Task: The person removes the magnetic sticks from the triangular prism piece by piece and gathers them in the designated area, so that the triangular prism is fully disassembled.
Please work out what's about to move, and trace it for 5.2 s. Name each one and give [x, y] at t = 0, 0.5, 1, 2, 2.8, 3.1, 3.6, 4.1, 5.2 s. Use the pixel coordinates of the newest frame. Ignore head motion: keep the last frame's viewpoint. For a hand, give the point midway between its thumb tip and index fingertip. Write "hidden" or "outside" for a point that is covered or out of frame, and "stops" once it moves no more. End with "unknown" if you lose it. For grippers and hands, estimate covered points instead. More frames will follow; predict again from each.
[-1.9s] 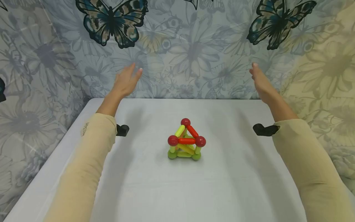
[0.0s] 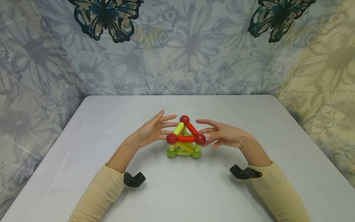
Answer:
magnetic stick-and-ball prism: [185, 139] [178, 130] stops
red magnetic ball: [200, 139] [193, 129] [191, 128] [191, 126] [190, 127] [191, 126] [192, 125] [198, 118] [210, 112]
red magnetic stick: [192, 129] [185, 120] stops
red magnetic stick: [186, 139] [179, 128] stops
red magnetic ball: [185, 120] [177, 112] stops
left hand: [176, 114] [170, 109] [170, 114] [173, 121] [173, 123] [174, 124] stops
right hand: [205, 128] [199, 123] [196, 124] [194, 125] [192, 128] [193, 127] [194, 123] [203, 115] [215, 110]

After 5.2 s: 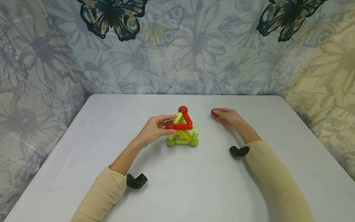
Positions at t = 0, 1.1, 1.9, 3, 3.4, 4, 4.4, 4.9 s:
red magnetic ball: [215, 113] [211, 107] stops
right hand: [220, 111] [216, 105] [218, 103] [227, 103] [215, 111] [198, 114] [194, 115] [191, 116]

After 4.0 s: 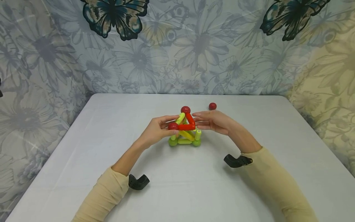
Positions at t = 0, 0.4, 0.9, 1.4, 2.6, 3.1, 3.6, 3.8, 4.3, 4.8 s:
red magnetic stick: [190, 119] [190, 119] [191, 120] [194, 121] [212, 120] [219, 117] [219, 114] stops
right hand: [200, 114] [196, 115] [193, 116] [195, 118] [216, 115] [226, 114] [227, 113] [229, 113] [231, 112] [232, 112]

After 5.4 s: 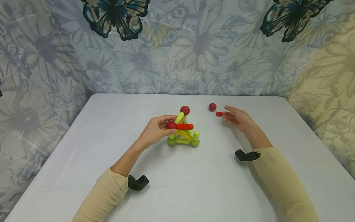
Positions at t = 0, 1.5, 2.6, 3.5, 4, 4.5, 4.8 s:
red magnetic stick: [185, 126] [184, 126] [185, 125] [197, 119] [206, 115] [214, 116] [216, 115]
right hand: [231, 107] [187, 122] [186, 127] [198, 115] [210, 110] [218, 112] [219, 113]

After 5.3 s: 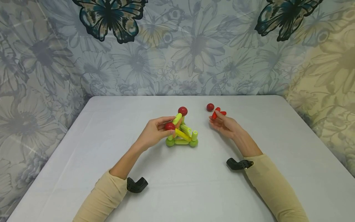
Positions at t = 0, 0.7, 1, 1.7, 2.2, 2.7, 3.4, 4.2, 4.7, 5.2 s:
right hand: [220, 112] [227, 111] [228, 113] [230, 116] [231, 116] [232, 116] [226, 106] [197, 105] [188, 110] [185, 112]

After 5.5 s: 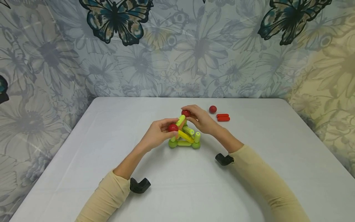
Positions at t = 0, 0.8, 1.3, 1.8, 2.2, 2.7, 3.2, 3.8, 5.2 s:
red magnetic ball: [186, 113] [188, 111] [195, 107] [205, 105] [216, 102] [225, 103] [225, 108] [221, 109] [220, 108]
right hand: [188, 114] [190, 111] [198, 105] [210, 102] [222, 99] [232, 99] [231, 103] stops

